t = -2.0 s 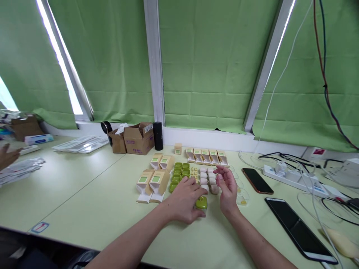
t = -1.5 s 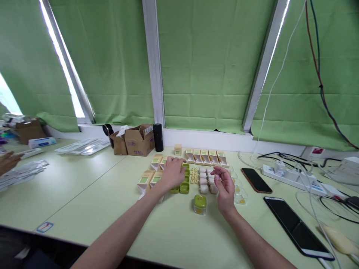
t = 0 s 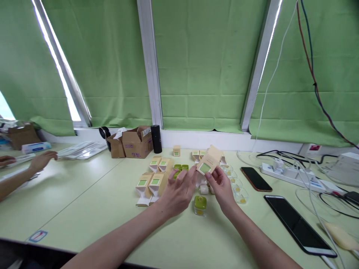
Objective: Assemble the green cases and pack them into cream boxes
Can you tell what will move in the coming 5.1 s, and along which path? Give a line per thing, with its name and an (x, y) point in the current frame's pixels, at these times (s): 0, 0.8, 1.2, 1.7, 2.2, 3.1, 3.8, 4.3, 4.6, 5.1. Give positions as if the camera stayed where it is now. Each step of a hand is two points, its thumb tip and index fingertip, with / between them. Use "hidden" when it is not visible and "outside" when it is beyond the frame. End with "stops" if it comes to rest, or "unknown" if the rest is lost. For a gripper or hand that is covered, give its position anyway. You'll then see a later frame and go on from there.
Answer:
cream box with green label: (209, 162) (199, 182) (195, 183) (190, 166) (195, 172) (197, 174) (197, 177) (198, 177) (199, 177) (200, 175)
left hand: (187, 187)/(202, 173) (190, 180)/(192, 171) (191, 185)/(190, 176) (189, 177)/(189, 167) (190, 174)/(186, 168) (193, 183)/(192, 169) (194, 180)/(193, 172) (195, 182)/(195, 174) (196, 182)/(195, 173) (205, 197)/(197, 168)
right hand: (207, 172)/(207, 165) (205, 185)/(204, 174) (210, 181)/(212, 169) (212, 180)/(208, 168) (208, 183)/(201, 174) (207, 180)/(203, 171) (204, 183)/(202, 173) (204, 182)/(203, 174) (204, 181)/(203, 173) (206, 179)/(206, 171)

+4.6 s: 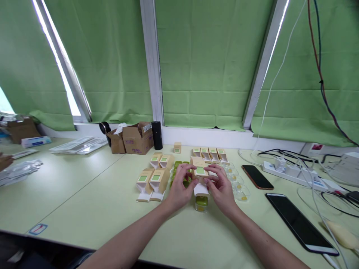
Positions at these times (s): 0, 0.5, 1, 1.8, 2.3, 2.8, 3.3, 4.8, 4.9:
cream box with green label: (200, 173) (202, 171) (198, 170) (197, 168) (198, 168) (197, 168) (197, 169) (187, 171) (185, 177)
left hand: (198, 179)/(197, 170) (206, 193)/(198, 165) (198, 180)/(193, 166) (196, 178)/(192, 167) (198, 179)/(194, 167) (198, 178)/(194, 168) (197, 177)/(194, 168) (187, 172)/(183, 161) (185, 179)/(183, 166)
right hand: (206, 178)/(204, 170) (208, 176)/(207, 167) (207, 180)/(204, 169) (203, 184)/(202, 171) (204, 181)/(203, 172) (205, 181)/(202, 172) (205, 180)/(202, 173) (202, 208)/(201, 198) (203, 206)/(202, 198)

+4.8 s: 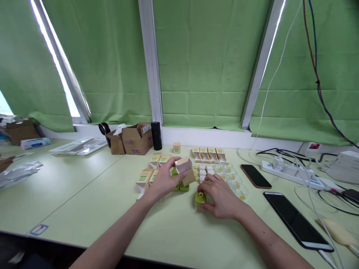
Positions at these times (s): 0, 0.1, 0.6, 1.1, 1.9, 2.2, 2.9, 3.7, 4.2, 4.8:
green case with clear base: (200, 200) (200, 200) (202, 196) (205, 182) (199, 181) (200, 183) (197, 190) (194, 196) stops
cream box with green label: (186, 171) (184, 177) (188, 201) (190, 199) (196, 200) stops
left hand: (185, 172)/(182, 161) (184, 179)/(182, 166) (183, 203)/(182, 185) (183, 191)/(186, 188) (189, 187)/(192, 176) (186, 191)/(192, 175) (186, 194)/(191, 174) (186, 194)/(191, 174) (187, 191)/(191, 174) (192, 189)/(191, 177)
right hand: (201, 207)/(200, 198) (202, 206)/(201, 197) (205, 202)/(203, 195) (206, 187)/(204, 178) (203, 188)/(200, 175) (204, 188)/(200, 176) (202, 195)/(200, 189) (199, 192)/(198, 196) (203, 185)/(199, 188) (208, 186)/(204, 177)

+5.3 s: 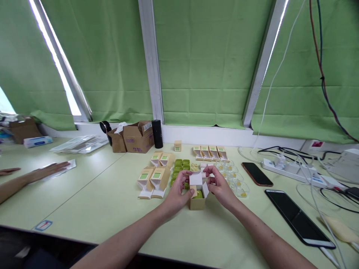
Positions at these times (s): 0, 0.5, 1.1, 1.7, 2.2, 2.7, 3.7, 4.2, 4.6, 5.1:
left hand: (197, 191)/(192, 175) (198, 191)/(192, 176) (197, 191)/(190, 175) (196, 190)/(194, 185) (196, 190)/(193, 188) (193, 195)/(194, 195) (190, 198)/(192, 200) (188, 194)/(194, 189) (185, 192)/(191, 186) (185, 191)/(190, 189)
right hand: (209, 188)/(204, 174) (202, 186)/(202, 174) (199, 188)/(202, 173) (201, 187)/(200, 176) (203, 191)/(202, 192) (203, 197)/(202, 197) (205, 200)/(207, 203) (205, 199)/(202, 190) (206, 195)/(202, 184) (210, 187)/(202, 179)

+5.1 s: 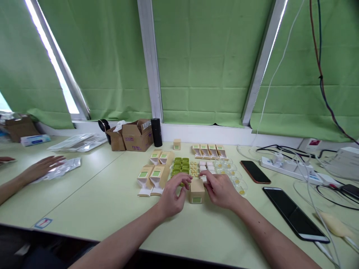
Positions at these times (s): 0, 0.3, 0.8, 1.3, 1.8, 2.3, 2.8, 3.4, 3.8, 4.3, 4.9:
cream box with green label: (197, 191) (197, 190) (198, 190) (187, 142) (179, 149) hidden hidden (176, 147) stops
green case lid: hidden hidden hidden (175, 181) (175, 181) (175, 181) (175, 181) (175, 181) (182, 182) (190, 183) (201, 172)
left hand: (184, 189)/(189, 186) (185, 184)/(189, 181) (197, 195)/(202, 180) (186, 145)/(188, 135) (177, 152)/(181, 143) (178, 157)/(182, 149) (177, 155)/(181, 148) (181, 159)/(185, 157) (183, 184)/(184, 183) (187, 185)/(186, 189) (191, 177)/(202, 166)
right hand: (208, 185)/(201, 177) (212, 180)/(205, 174) (212, 179)/(206, 172) (211, 177)/(206, 171) (209, 178)/(205, 172) (208, 180)/(203, 173) (207, 181)/(202, 174) (206, 182)/(202, 179) (205, 182)/(201, 182) (201, 186)/(197, 179) (205, 179)/(206, 165)

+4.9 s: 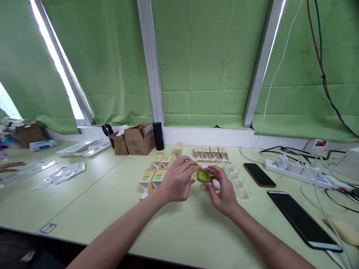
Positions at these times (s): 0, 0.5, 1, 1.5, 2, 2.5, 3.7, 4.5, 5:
green case lid: (203, 176) (198, 176) (201, 177) (201, 182) (188, 168) (188, 167) (189, 168) (195, 174) (197, 176)
left hand: (193, 181)/(203, 170) (195, 177)/(195, 172) (192, 176)/(195, 175) (193, 183)/(200, 174) (188, 175)/(189, 163) (190, 174)/(186, 161) (191, 175)/(187, 163) (196, 181)/(193, 168) (198, 183)/(195, 170)
right hand: (207, 183)/(208, 169) (203, 185)/(203, 169) (203, 183)/(202, 172) (202, 185)/(201, 177) (204, 184)/(199, 180) (198, 190)/(198, 188) (203, 185)/(196, 187) (206, 173)/(203, 179) (205, 178)/(204, 175)

